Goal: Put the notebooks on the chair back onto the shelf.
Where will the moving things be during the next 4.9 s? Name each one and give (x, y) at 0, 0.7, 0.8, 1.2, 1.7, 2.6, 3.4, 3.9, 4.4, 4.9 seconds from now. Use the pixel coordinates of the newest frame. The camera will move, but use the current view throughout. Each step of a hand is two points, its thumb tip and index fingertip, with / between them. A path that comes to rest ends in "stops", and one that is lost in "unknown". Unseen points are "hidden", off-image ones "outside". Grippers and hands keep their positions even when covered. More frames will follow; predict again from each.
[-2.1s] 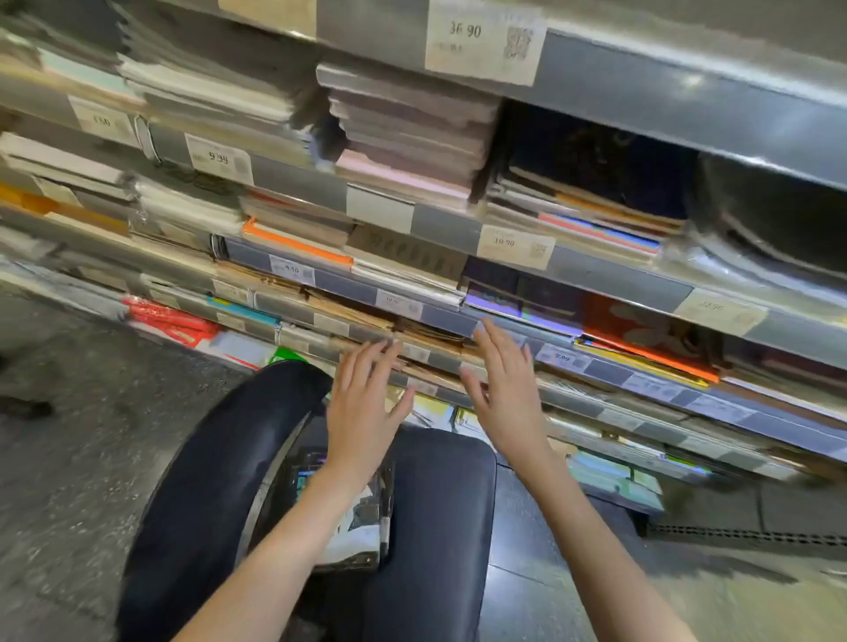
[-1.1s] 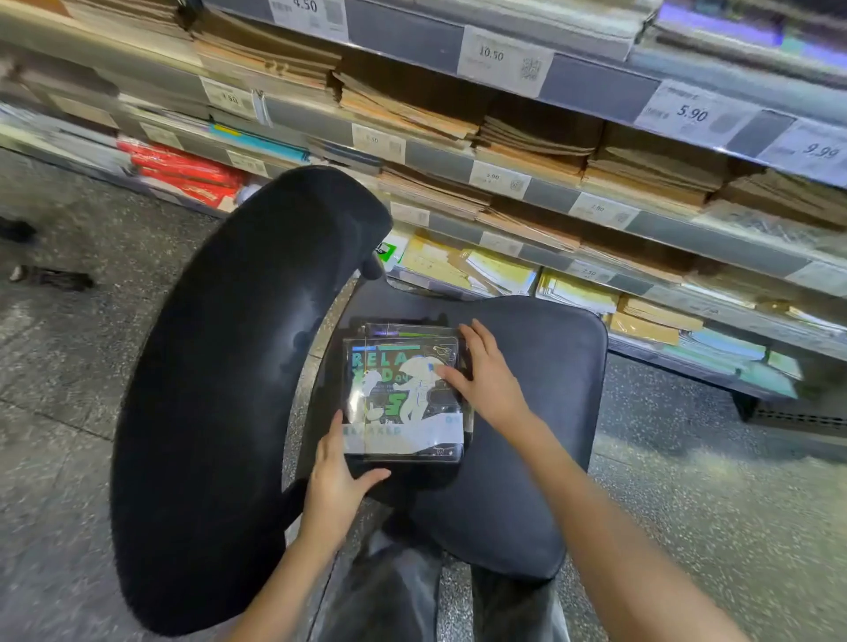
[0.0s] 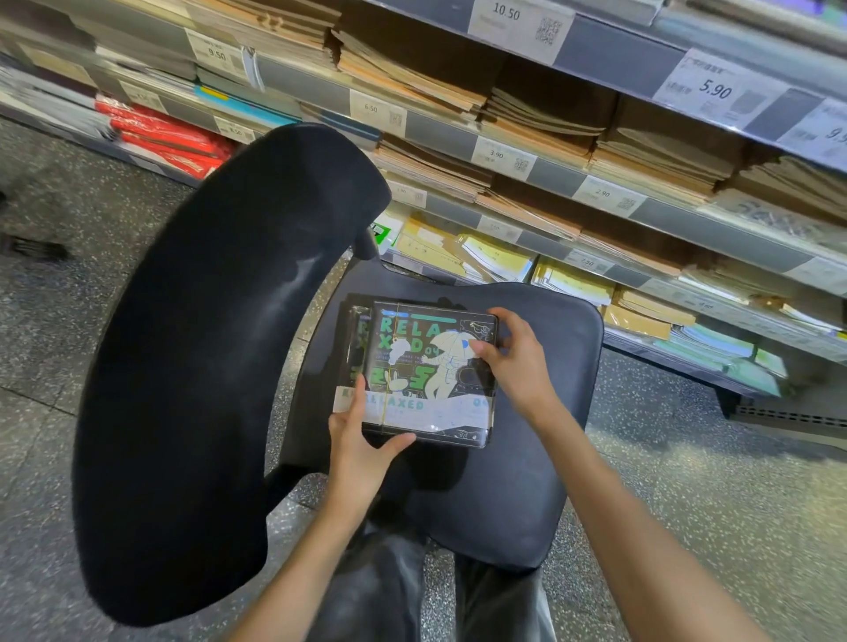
black cartoon notebook bundle: (429, 371) (826, 63) hidden hidden hidden hidden hidden hidden hidden hidden
left hand: (412, 434)/(355, 370) (616, 256)/(520, 79) (788, 141)/outside unknown
right hand: (473, 338)/(487, 308) outside unknown

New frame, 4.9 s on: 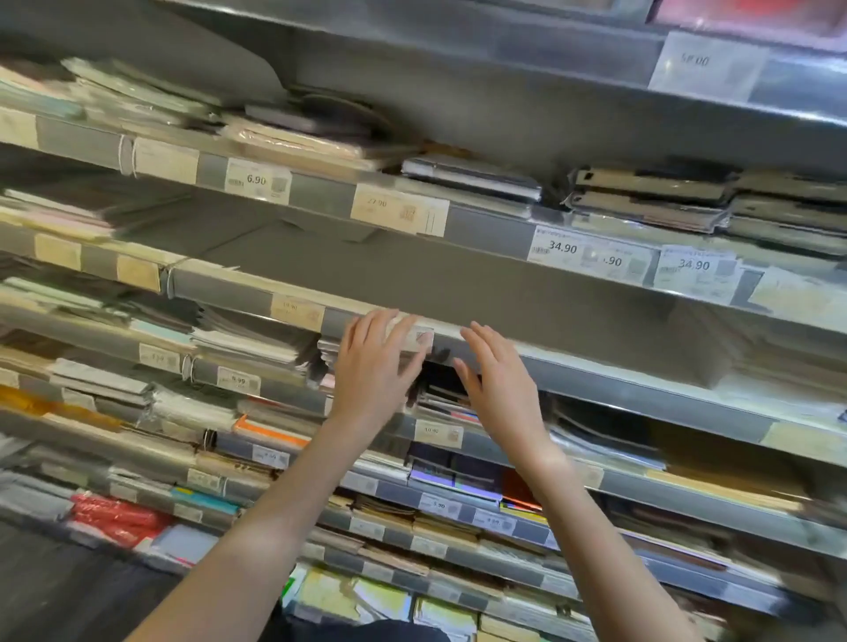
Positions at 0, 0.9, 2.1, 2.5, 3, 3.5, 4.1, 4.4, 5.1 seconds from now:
black cartoon notebook bundle: hidden outside outside outside outside (376, 549) (424, 367) (447, 235) (463, 176)
left hand: (421, 348)/(409, 317) (312, 641)/(306, 610) outside outside outside (355, 609)/(336, 535) (395, 424)/(355, 330) (407, 314)/(350, 195) (419, 230)/(386, 148)
right hand: (456, 359)/(464, 327) (376, 619)/(385, 592) outside outside outside/(366, 616) (407, 531)/(426, 488) (478, 342)/(511, 277) (508, 217)/(547, 144) (506, 150)/(527, 110)

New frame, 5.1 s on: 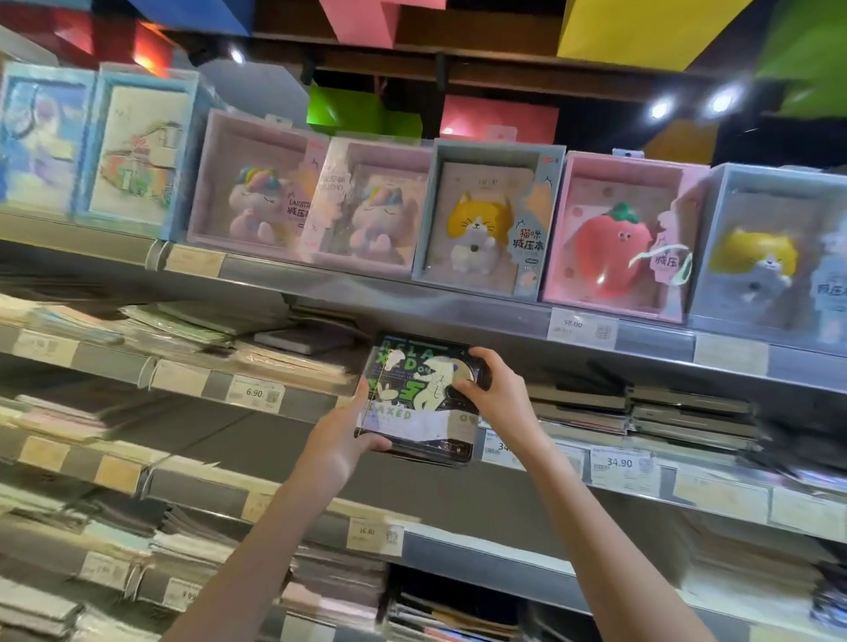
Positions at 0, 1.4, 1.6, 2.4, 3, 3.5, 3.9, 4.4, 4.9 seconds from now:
black cartoon notebook bundle: (422, 398) (439, 372) (439, 373) (433, 365) stops
left hand: (389, 437)/(364, 372) (413, 370)/(393, 350) (413, 371)/(395, 354) (401, 441)/(386, 403) (384, 583)/(368, 535) outside outside outside outside
right hand: (455, 376)/(468, 346) (470, 386)/(480, 363) (470, 388)/(480, 364) (468, 446)/(479, 406) (438, 582)/(451, 533) outside outside outside outside

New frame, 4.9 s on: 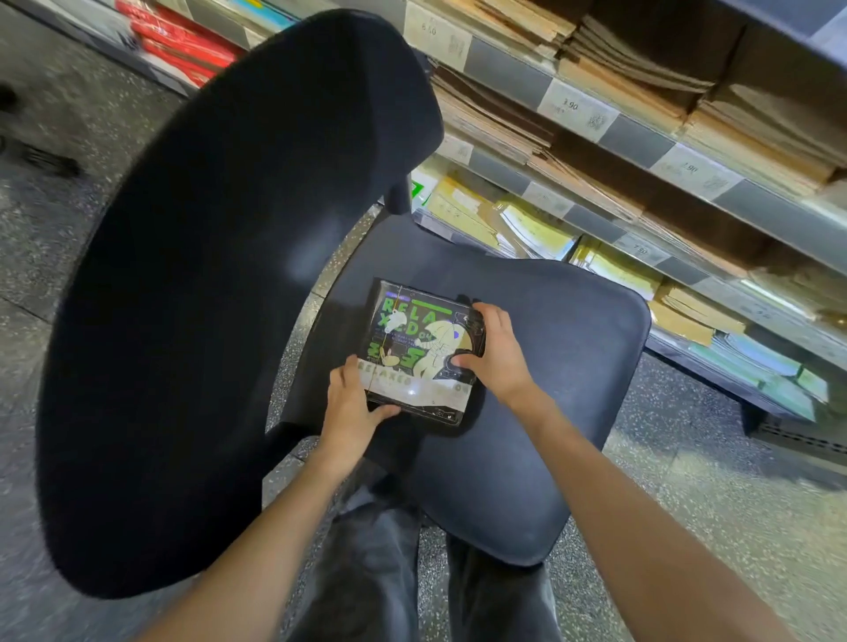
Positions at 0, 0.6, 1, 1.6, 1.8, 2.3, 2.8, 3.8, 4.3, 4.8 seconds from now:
black cartoon notebook bundle: (421, 351) (422, 354) (451, 349) (513, 351) (572, 331) hidden hidden hidden hidden hidden
left hand: (396, 409)/(354, 355) (404, 397)/(353, 355) (417, 376)/(378, 342) (449, 366)/(407, 333) (459, 341)/(421, 298) (612, 172)/outside unknown
right hand: (452, 359)/(474, 306) (454, 358)/(471, 303) (476, 353)/(495, 298) (508, 334)/(525, 285) (534, 311)/(561, 255) outside unknown

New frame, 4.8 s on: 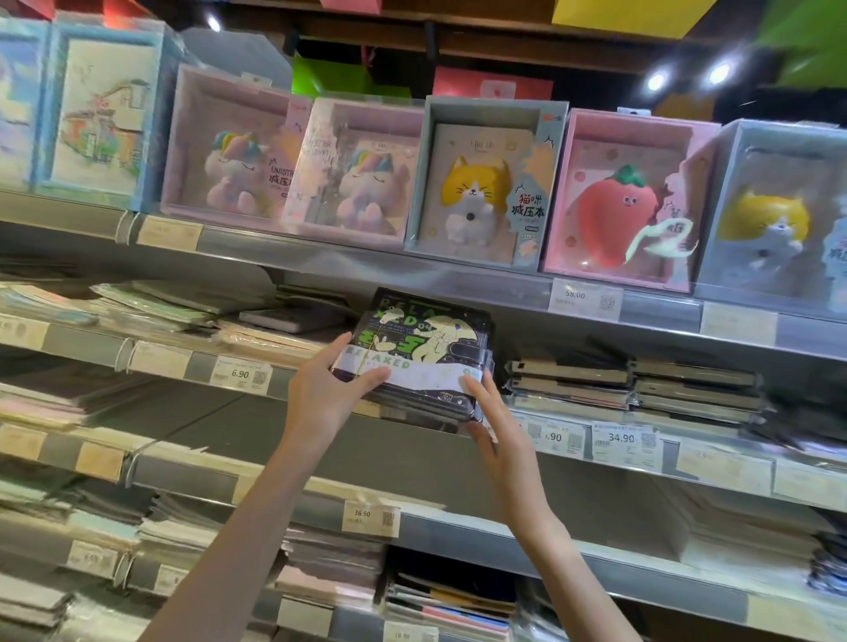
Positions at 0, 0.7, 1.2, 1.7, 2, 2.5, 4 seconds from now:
black cartoon notebook bundle: (418, 352) (432, 323) (430, 321) (425, 324) (428, 320) (421, 319) (414, 315)
left hand: (385, 363)/(344, 324) (407, 299)/(355, 294) (404, 299)/(359, 290) (394, 301)/(346, 292) (399, 297)/(356, 297) (405, 326)/(356, 307) (657, 417)/(663, 387)
right hand: (467, 424)/(460, 372) (483, 332)/(493, 311) (478, 328)/(485, 325) (479, 336)/(498, 313) (480, 338)/(493, 305) (474, 358)/(489, 310) (690, 438)/(695, 413)

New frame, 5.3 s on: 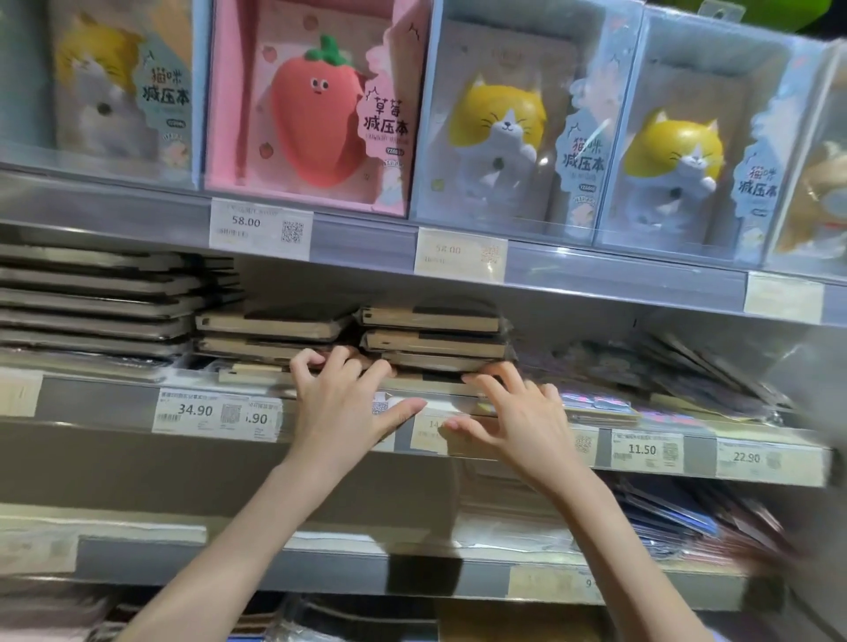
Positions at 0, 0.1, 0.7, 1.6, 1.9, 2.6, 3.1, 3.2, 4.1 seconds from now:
left hand: (426, 392)/(383, 388) (426, 392)/(381, 389) (432, 399)/(392, 384) (410, 395)/(391, 357) (425, 391)/(386, 362) (387, 391)/(371, 369) (391, 349)/(352, 309) (399, 347)/(358, 314) (411, 347)/(376, 315)
right hand: (446, 408)/(464, 377) (443, 412)/(464, 382) (432, 421)/(457, 370) (470, 427)/(487, 385) (476, 411)/(507, 364) (494, 403)/(522, 347) (481, 366)/(508, 310) (485, 362)/(510, 311) (494, 360)/(487, 312)

